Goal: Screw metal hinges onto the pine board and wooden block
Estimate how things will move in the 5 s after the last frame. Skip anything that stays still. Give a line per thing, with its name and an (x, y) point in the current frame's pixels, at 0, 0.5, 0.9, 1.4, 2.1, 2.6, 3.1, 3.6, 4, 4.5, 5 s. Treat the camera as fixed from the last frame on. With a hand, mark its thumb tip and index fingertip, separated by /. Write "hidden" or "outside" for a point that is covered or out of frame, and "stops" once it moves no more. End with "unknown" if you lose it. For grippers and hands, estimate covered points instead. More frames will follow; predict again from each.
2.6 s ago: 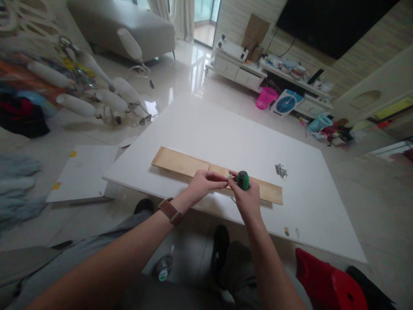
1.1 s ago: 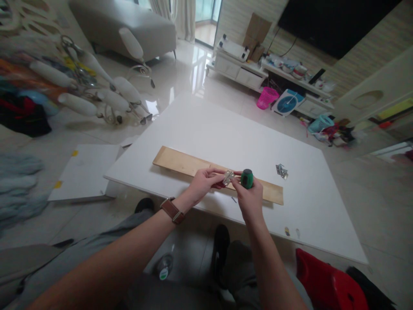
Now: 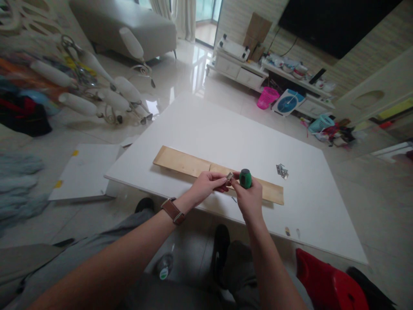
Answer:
green and black screwdriver: (245, 179) (247, 179) (248, 180) (244, 188) (240, 185) (235, 183) (237, 184) (239, 185) (242, 183) stops
small metal hinge: (229, 177) (231, 178) (230, 178) (232, 195) (227, 192) (223, 184) (224, 187) (220, 202) (217, 203) stops
left hand: (233, 181)/(231, 182) (233, 181)/(226, 178) (231, 176)/(227, 179) (227, 196)/(225, 197) (229, 196)/(233, 197) (231, 189)/(225, 189) (229, 192)/(225, 191) (214, 201)/(216, 206) (213, 197)/(214, 203) (211, 197)/(214, 200) (216, 181)/(215, 189)
right hand: (230, 177)/(231, 175) (233, 179)/(233, 176) (235, 179)/(235, 175) (236, 190)/(234, 189) (232, 188)/(232, 189) (224, 182)/(225, 184) (227, 186)/(226, 186) (231, 186)/(231, 187) (234, 184)/(233, 185) stops

